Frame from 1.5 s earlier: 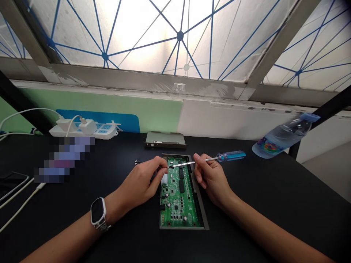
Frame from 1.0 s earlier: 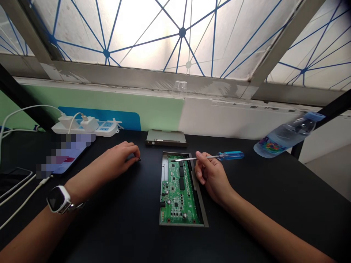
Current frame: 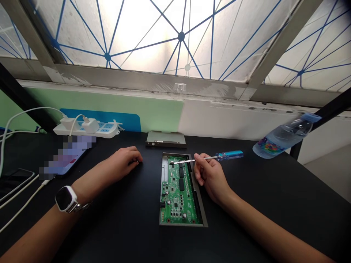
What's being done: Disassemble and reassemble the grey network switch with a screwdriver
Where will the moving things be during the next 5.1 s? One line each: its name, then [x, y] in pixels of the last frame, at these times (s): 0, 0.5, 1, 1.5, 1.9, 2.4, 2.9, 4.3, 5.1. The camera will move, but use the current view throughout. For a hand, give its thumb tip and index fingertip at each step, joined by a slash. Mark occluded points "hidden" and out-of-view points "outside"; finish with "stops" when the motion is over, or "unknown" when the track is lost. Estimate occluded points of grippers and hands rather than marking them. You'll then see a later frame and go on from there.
blue-handled screwdriver: [214, 158] [210, 149] [198, 159] [193, 152] stops
green circuit board: [179, 191] [179, 191] [179, 191] [177, 181] [174, 178] [176, 178] [176, 177] [169, 178] [157, 178]
grey metal switch base tray: [183, 190] [183, 190] [183, 190] [182, 181] [181, 178] [182, 178] [183, 177] [182, 177] [181, 180]
left hand: [138, 161]/[141, 164] [150, 163]/[155, 156] [164, 237]/[179, 164] [167, 218]/[174, 162] [170, 216]/[171, 155] [173, 217]/[169, 149] [173, 215]/[164, 147] [159, 214]/[165, 148] [158, 159]/[153, 147]
right hand: [194, 154]/[201, 167] [205, 156]/[215, 163] [198, 167]/[206, 175] [193, 163]/[199, 169] [180, 177]/[189, 181] [181, 172]/[189, 181] [181, 170]/[189, 179] [173, 171]/[179, 179] [181, 172]/[179, 171]

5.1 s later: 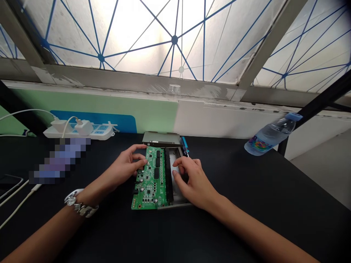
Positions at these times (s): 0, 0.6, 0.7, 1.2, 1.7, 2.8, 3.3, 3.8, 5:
green circuit board: [153, 178] [161, 164] [162, 165] [174, 152] [172, 156] [172, 158] [174, 155] stops
grey metal switch base tray: [176, 178] [174, 188] stops
left hand: [154, 159]/[148, 148] [150, 151]/[145, 133] [152, 152]/[146, 135] [157, 158]/[161, 151] [157, 162]/[158, 156] [157, 165]/[157, 164] [157, 169]/[159, 167] [158, 166]/[157, 167] [169, 182]/[171, 175]
right hand: [176, 172]/[174, 170] [182, 169]/[183, 181] [183, 170]/[187, 183] [188, 159]/[185, 165] [184, 163]/[181, 168] [186, 162]/[182, 169] [187, 161]/[183, 167] [186, 163]/[182, 166] [185, 164]/[181, 166]

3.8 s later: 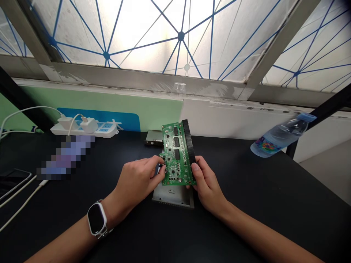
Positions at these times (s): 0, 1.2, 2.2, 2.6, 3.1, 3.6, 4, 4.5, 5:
left hand: [162, 166]/[161, 166] [173, 182]/[176, 176] [175, 183]/[176, 183] [177, 185]/[178, 185] [168, 172]/[164, 179] [165, 170]/[153, 180] [163, 166]/[153, 181] [161, 165]/[149, 183] [161, 164]/[149, 178]

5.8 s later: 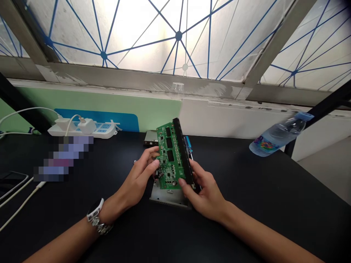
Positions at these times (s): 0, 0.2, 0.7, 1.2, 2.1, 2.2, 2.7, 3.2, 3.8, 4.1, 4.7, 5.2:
green circuit board: [173, 156] [172, 158] [166, 160] [166, 159] [163, 159] stops
left hand: [159, 156]/[162, 150] [169, 165]/[165, 148] [172, 170]/[160, 142] [173, 172]/[159, 140] [171, 168]/[158, 140] [170, 169]/[158, 140] [171, 170]/[158, 141] [171, 169]/[156, 141] [171, 172]/[156, 140] [172, 169]/[153, 139] [172, 174]/[153, 139] [171, 169]/[154, 138]
right hand: [180, 180]/[177, 159] [176, 191]/[177, 159] [176, 203]/[176, 177] [176, 203]/[181, 204] [175, 202]/[174, 207] [175, 202]/[174, 207] [178, 203]/[174, 205] [179, 203]/[174, 203] [183, 209]/[175, 204] [183, 206]/[179, 203] [182, 208]/[176, 212] [181, 204]/[176, 205]

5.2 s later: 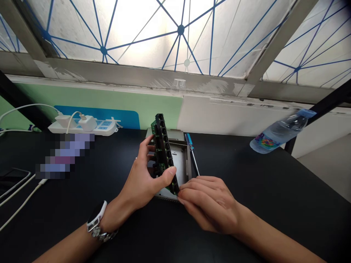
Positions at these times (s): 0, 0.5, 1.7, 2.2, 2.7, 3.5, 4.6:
green circuit board: [165, 155] [164, 160] [168, 165] [168, 169] [173, 170] [178, 158] [180, 149]
left hand: [173, 165]/[155, 135] [169, 167]/[164, 144] [158, 147]/[161, 146] [165, 150]/[179, 162] unknown
right hand: [184, 199]/[179, 200] [182, 205]/[178, 199] [185, 174]/[181, 153] [175, 212]/[175, 167] [194, 227]/[181, 162] [189, 158]/[182, 148] [207, 156]/[194, 164]

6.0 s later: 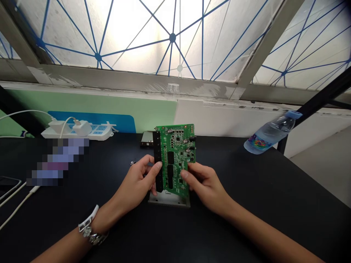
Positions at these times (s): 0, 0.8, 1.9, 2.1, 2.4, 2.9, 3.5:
green circuit board: [174, 159] [168, 153] [174, 181] [168, 175] [164, 168] [169, 165] [170, 156]
left hand: [163, 163]/[158, 171] [154, 157]/[158, 148] [174, 189]/[174, 161] [172, 187]/[171, 157] [167, 180]/[167, 153] [176, 185]/[169, 151] [158, 159]/[159, 144]
right hand: [181, 173]/[181, 181] [199, 158]/[180, 152] [186, 194]/[175, 161] [181, 213]/[177, 158] [181, 216]/[182, 155] [177, 207]/[175, 162] [183, 168]/[182, 144]

